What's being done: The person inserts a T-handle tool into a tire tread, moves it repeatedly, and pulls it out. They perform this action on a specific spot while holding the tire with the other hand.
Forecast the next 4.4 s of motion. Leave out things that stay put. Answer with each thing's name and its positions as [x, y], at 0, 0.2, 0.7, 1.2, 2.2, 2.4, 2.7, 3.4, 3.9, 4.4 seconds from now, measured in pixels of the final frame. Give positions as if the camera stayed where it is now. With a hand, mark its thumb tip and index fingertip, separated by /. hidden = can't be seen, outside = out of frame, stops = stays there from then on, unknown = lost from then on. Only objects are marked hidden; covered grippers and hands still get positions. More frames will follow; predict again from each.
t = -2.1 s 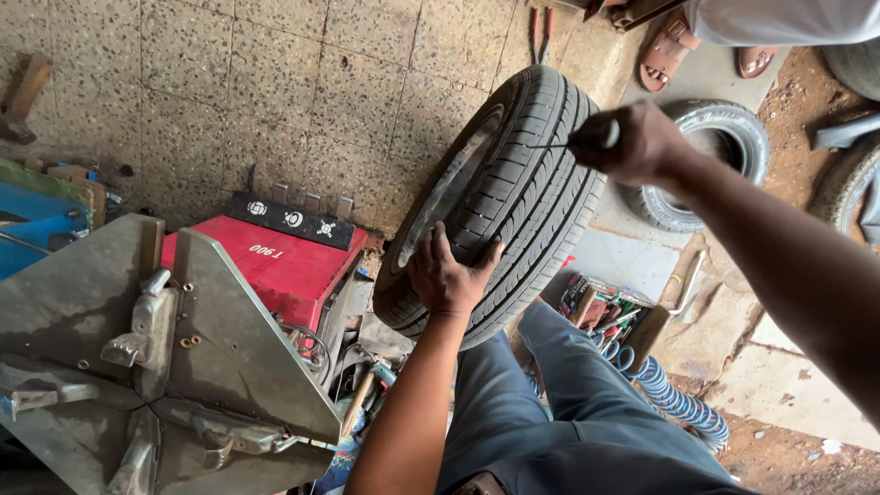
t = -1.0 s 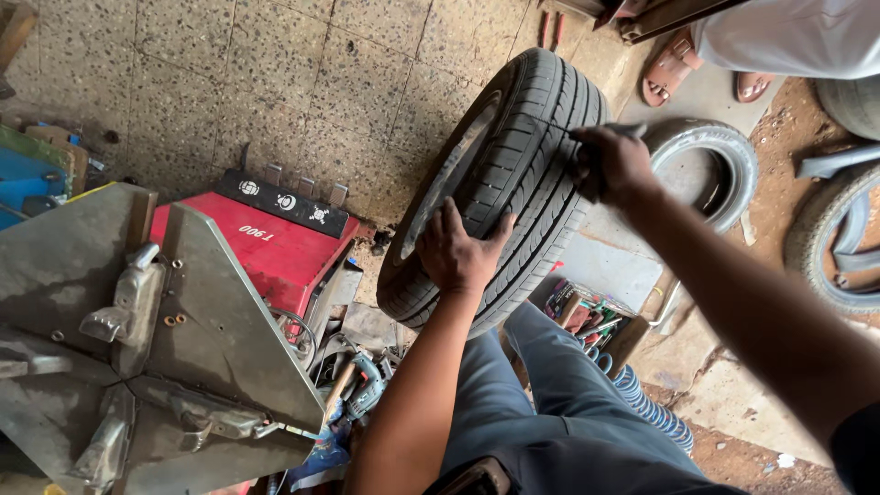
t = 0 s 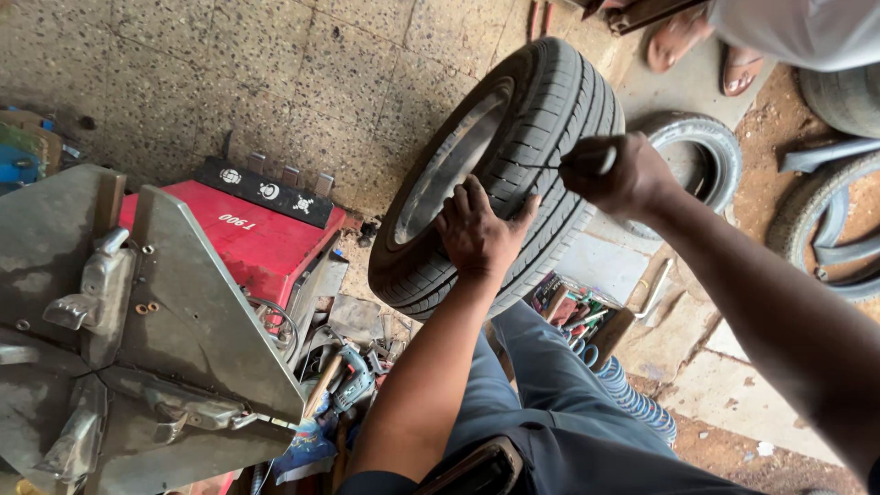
car tire on alloy rim: [498, 179] [500, 176] [507, 178] [508, 179] [495, 182] [495, 181] [495, 182] [498, 186] [494, 192] [489, 210]
black-handled metal pick tool: [572, 164] [572, 169] [576, 211] [577, 184] [528, 244] [535, 219] [536, 240] [567, 168] [572, 191] [581, 188]
left hand: [536, 200]/[467, 175] [532, 203]/[463, 180] [546, 206]/[479, 179] [541, 206]/[474, 184] [520, 213]/[454, 190] [518, 213]/[452, 193] [514, 216]/[436, 193] [508, 228]/[454, 199] [487, 228]/[434, 201] [449, 270]/[409, 246]
right hand: [566, 176]/[574, 171] [564, 166]/[562, 179] [564, 216]/[572, 209] [567, 195]/[571, 203] [528, 252]/[527, 232] [526, 222]/[527, 233] [521, 237]/[523, 231] [552, 182]/[561, 178] [547, 184]/[548, 189] [560, 185]/[558, 175]

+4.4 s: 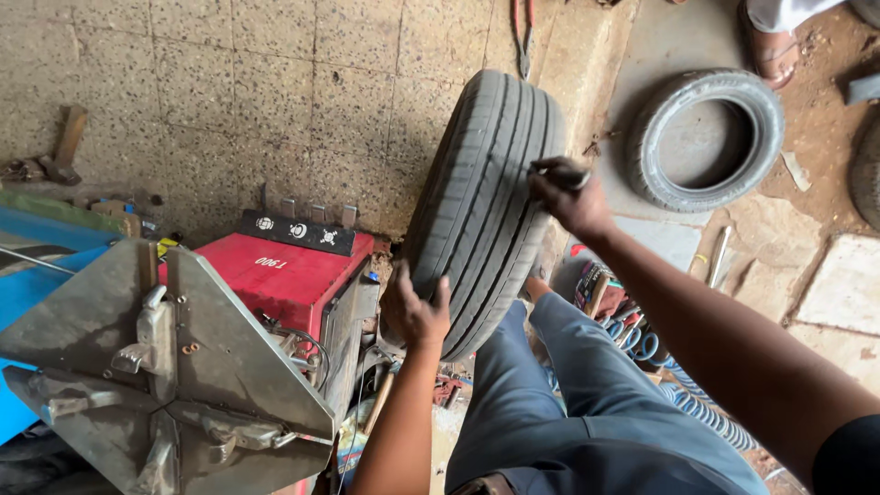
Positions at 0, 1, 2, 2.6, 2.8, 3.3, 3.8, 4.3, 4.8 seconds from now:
car tire on alloy rim: [476, 213] [460, 260] [444, 264] [437, 274] [434, 273] stops
black-handled metal pick tool: [555, 175] [493, 293] [491, 282] [470, 324] [459, 336] [474, 316] [453, 280] [475, 282] [473, 269]
left hand: [445, 277]/[404, 260] [427, 308]/[408, 302] [426, 311]/[407, 304] [412, 318]/[401, 310] [410, 313]/[399, 306] [409, 317]/[395, 308] [424, 316]/[397, 306] [409, 315]/[401, 308] [415, 320]/[400, 309]
right hand: [532, 176]/[532, 167] [495, 303]/[483, 285] [486, 279]/[491, 289] [466, 331]/[464, 318] [454, 344]/[450, 330] [466, 315]/[470, 321] [449, 293]/[451, 292] [473, 292]/[471, 276] [470, 275]/[466, 265]

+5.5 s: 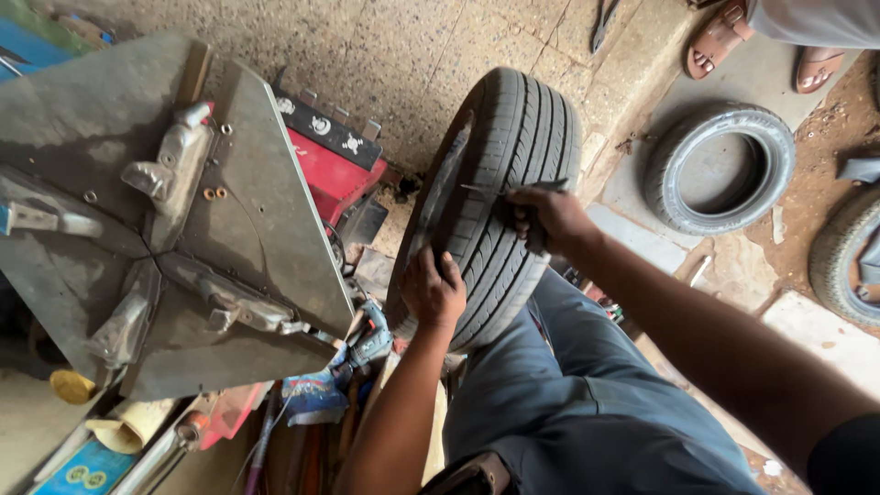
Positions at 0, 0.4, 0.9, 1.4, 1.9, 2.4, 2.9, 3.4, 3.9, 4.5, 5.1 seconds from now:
car tire on alloy rim: [485, 206] [486, 213] [486, 210] [483, 214] [485, 211] [492, 214] [494, 218] [497, 216] [505, 219] [507, 216] [492, 221]
black-handled metal pick tool: [520, 191] [555, 175] [553, 161] [547, 124] [567, 173] [573, 183] [590, 153] [543, 179] [624, 173] [602, 144] [569, 166]
left hand: [447, 255]/[430, 244] [471, 216]/[438, 219] [510, 199]/[452, 195] [515, 209]/[454, 200] [508, 215]/[449, 206] [519, 240]/[462, 224] [540, 243]/[483, 223] [539, 252]/[482, 230] [542, 256]/[491, 234] [534, 259]/[484, 234] [493, 269]/[443, 247]
right hand: [515, 190]/[513, 203] [547, 180]/[549, 176] [545, 169]/[547, 163] [539, 149]/[545, 149] [554, 169]/[549, 173] [563, 188]/[563, 182] [580, 173]/[584, 171] [544, 179]/[540, 176] [617, 173]/[618, 177] [593, 155]/[598, 153] [563, 170]/[560, 177]

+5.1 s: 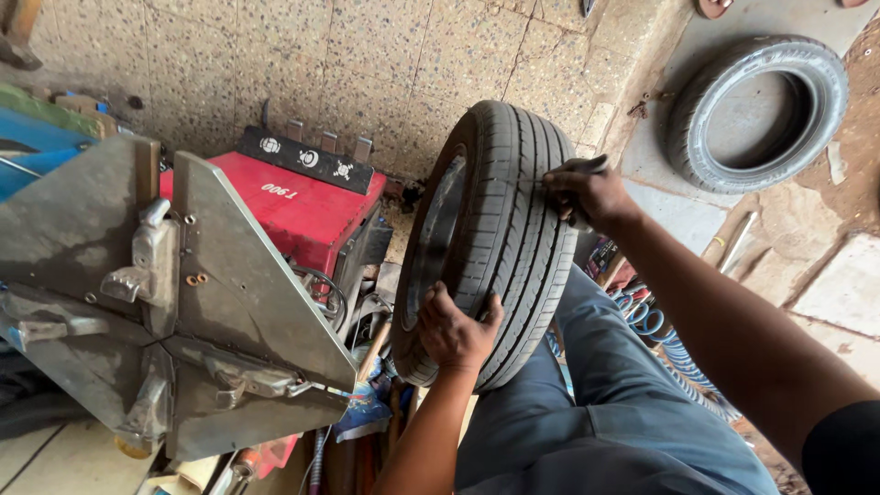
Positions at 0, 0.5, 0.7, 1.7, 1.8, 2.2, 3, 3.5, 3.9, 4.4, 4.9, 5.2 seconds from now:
car tire on alloy rim: [484, 245] [489, 251] [489, 253] [473, 254] [472, 251] [466, 253] [466, 253] [464, 247] [461, 247] [464, 247] [457, 245] [455, 248]
black-handled metal pick tool: [561, 172] [556, 176] [543, 162] [521, 122] [537, 144] [561, 218] [519, 292] [530, 263] [532, 257] [533, 284] [518, 247] [506, 264]
left hand: [493, 296]/[437, 281] [482, 314]/[429, 298] [484, 315]/[431, 298] [485, 308]/[431, 295] [483, 303]/[427, 291] [485, 301]/[430, 284] [495, 289]/[438, 275] [492, 274]/[434, 261] [497, 264]/[442, 252] [494, 264]/[438, 252] [489, 262]/[432, 253] [478, 268]/[424, 259]
right hand: [555, 178]/[552, 185] [551, 176]/[547, 183] [530, 170]/[536, 163] [516, 144]/[521, 144] [522, 148]/[528, 160] [540, 225]/[538, 226] [521, 293]/[511, 286] [525, 258]/[526, 266] [514, 264]/[517, 255] [521, 291]/[522, 276] [507, 265]/[512, 262] [504, 265]/[510, 274]

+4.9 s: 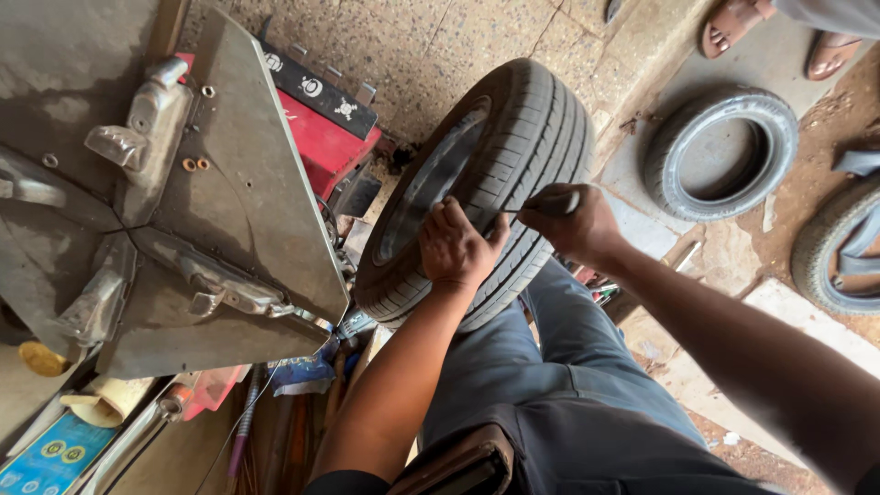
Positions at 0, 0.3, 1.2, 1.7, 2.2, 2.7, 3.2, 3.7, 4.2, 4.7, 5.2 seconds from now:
car tire on alloy rim: [476, 195] [472, 198] [469, 202] [468, 199] [470, 206] [474, 211] [477, 203] [478, 225] [526, 169] [563, 124] [584, 109]
black-handled metal pick tool: [539, 205] [520, 222] [535, 227] [544, 194] [551, 240] [498, 233] [599, 203] [584, 217] [572, 228] [580, 215] hidden
left hand: [503, 217]/[449, 198] [491, 221]/[438, 203] [479, 238]/[457, 226] [482, 233]/[441, 207] [490, 231]/[435, 204] [497, 240]/[440, 206] [469, 236]/[423, 210] [467, 131]/[446, 158] [489, 127]/[470, 143] [566, 122]/[521, 101] [540, 135]/[505, 111]
right hand: [526, 220]/[528, 219] [518, 223]/[522, 233] [523, 232]/[528, 222] [532, 202]/[534, 210] [525, 239]/[527, 232] [493, 233]/[496, 227] [589, 197]/[589, 187] [526, 218]/[511, 215] [558, 215]/[538, 213] [558, 199]/[558, 186] [613, 234]/[624, 231]

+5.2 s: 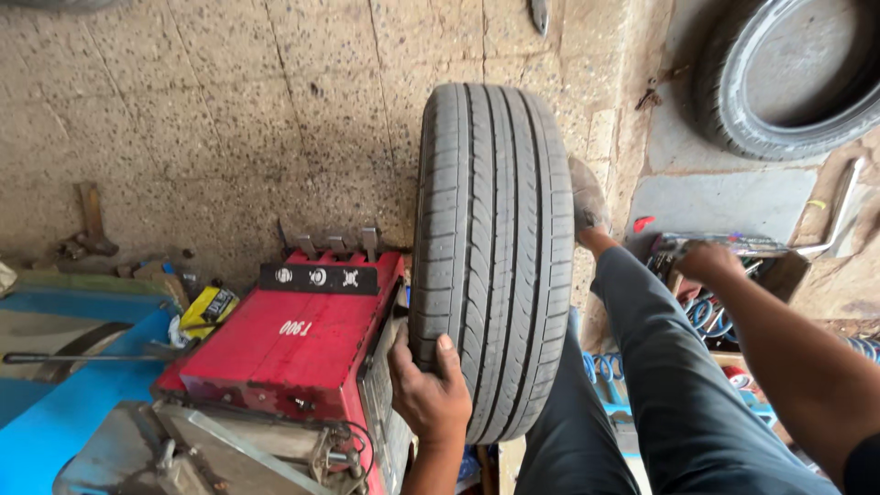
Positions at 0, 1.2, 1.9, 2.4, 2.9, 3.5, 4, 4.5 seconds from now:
car tire on alloy rim: [491, 261] [332, 204] [230, 227] [101, 203] outside outside outside outside
left hand: [445, 334]/[406, 321] [365, 281]/[346, 278] [236, 257]/[278, 263] [75, 234]/[140, 241] [16, 211]/[91, 243] outside outside outside
right hand: [673, 258]/[691, 243] [417, 301]/[430, 176] [214, 242]/[190, 115] [156, 202]/[69, 88] outside outside outside outside

